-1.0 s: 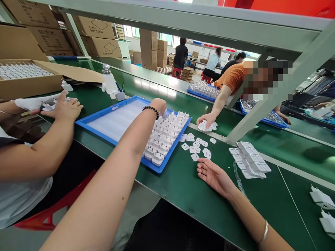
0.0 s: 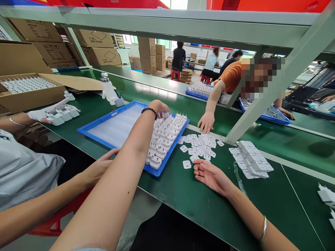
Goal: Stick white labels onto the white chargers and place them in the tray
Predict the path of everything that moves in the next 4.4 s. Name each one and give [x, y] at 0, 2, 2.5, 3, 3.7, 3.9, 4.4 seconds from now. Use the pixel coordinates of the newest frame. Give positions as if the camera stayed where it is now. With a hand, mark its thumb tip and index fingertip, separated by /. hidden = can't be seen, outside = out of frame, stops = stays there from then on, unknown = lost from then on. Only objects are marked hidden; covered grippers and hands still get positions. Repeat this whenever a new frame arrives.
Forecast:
pair of white chargers: [332, 220] [332, 220] [332, 220] [332, 220] outside outside [213, 198]
left hand: [170, 114]/[167, 115] [165, 117]/[163, 116] [163, 117]/[161, 115] [181, 105]/[174, 102] [195, 194]/[200, 184] [196, 199]/[203, 192] [208, 198]/[218, 185]
right hand: [200, 165]/[196, 163] [201, 167]/[197, 164] [201, 168]/[198, 166] [233, 159]/[226, 156] outside [330, 211]/outside [206, 202]/[210, 173]

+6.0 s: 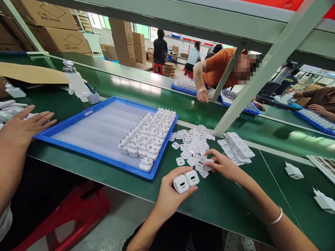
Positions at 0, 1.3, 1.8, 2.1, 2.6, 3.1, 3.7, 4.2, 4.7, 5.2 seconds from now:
pair of white chargers: [186, 181] hidden hidden hidden [189, 187] [189, 184] [194, 183] [195, 185] stops
white square label: hidden hidden hidden hidden hidden [214, 158] [213, 166] [201, 180] stops
right hand: [205, 163]/[204, 159] [255, 92]/[250, 93] [255, 108]/[251, 109] [258, 141]/[256, 144] [216, 169]/[216, 166] [210, 160]/[211, 162] [213, 165]/[205, 162] [203, 179]/[207, 183] [202, 182]/[207, 183] [200, 181]/[207, 179]

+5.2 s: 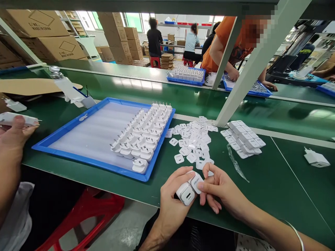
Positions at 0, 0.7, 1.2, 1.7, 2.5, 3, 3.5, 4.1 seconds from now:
white square label: [197, 183] [199, 183] [201, 184] [208, 180] [200, 185] [200, 185] [200, 183] [199, 181]
left hand: [197, 188]/[196, 175] [199, 188]/[198, 176] [200, 190]/[201, 176] [202, 189]/[197, 175] [203, 192]/[200, 177] [202, 192]/[200, 176] [202, 191]/[199, 176] [205, 192]/[200, 176]
right hand: [196, 182]/[206, 178] [198, 181]/[206, 178] [200, 182]/[208, 179] [210, 179]/[216, 175] [201, 187]/[208, 180] [200, 183]/[208, 178] [198, 181]/[209, 178] [197, 178]/[208, 178]

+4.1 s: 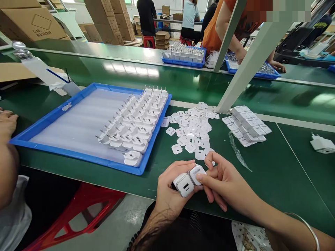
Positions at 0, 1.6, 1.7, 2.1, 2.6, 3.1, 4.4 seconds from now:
pair of white chargers: [189, 181] hidden hidden [185, 174] [188, 175] [187, 180] [190, 182]
white square label: [198, 174] hidden hidden [192, 168] [195, 169] [195, 169] [199, 172]
white square label: hidden hidden [208, 153] [205, 151] [206, 170] [187, 186] [191, 186]
right hand: [196, 172]/[208, 171] [201, 155]/[203, 150] [199, 157]/[202, 151] [205, 150]/[197, 150] [204, 170]/[205, 162] [185, 189]/[199, 188] [188, 185]/[206, 177]

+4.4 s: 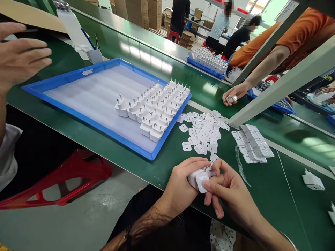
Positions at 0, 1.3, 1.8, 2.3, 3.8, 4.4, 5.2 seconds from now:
pair of white chargers: [200, 178] [200, 173] [199, 171] [199, 171] [198, 174] [173, 153] [148, 132]
white square label: [203, 181] [197, 175] [196, 174] [195, 173] [191, 176] hidden hidden
left hand: [210, 178]/[214, 168] [208, 177]/[211, 165] [211, 179]/[206, 160] [210, 178]/[207, 161] [210, 186]/[208, 164] [140, 136]/[148, 130] [144, 136]/[142, 121]

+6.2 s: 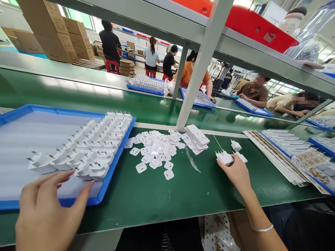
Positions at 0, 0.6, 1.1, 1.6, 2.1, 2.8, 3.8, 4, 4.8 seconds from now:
pair of white chargers: [225, 158] [167, 188] [162, 186] [164, 188] [147, 192] [150, 191] [155, 196] [155, 196] [154, 193]
white square label: hidden hidden hidden hidden hidden [162, 177] [158, 188] stops
left hand: [97, 185]/[84, 170] [168, 196]/[165, 176] [160, 188]/[153, 177] [168, 198]/[161, 186] [159, 193]/[156, 179] [158, 191]/[153, 177] [160, 193]/[159, 179] [160, 192]/[159, 179] [163, 194]/[158, 179]
right hand: [218, 159]/[227, 155] [162, 212]/[164, 178] [164, 201]/[164, 180] [167, 201]/[168, 180] [169, 178]/[170, 163] [163, 174]/[169, 176] [158, 185]/[169, 181] [157, 184]/[170, 179] [155, 191]/[162, 180]

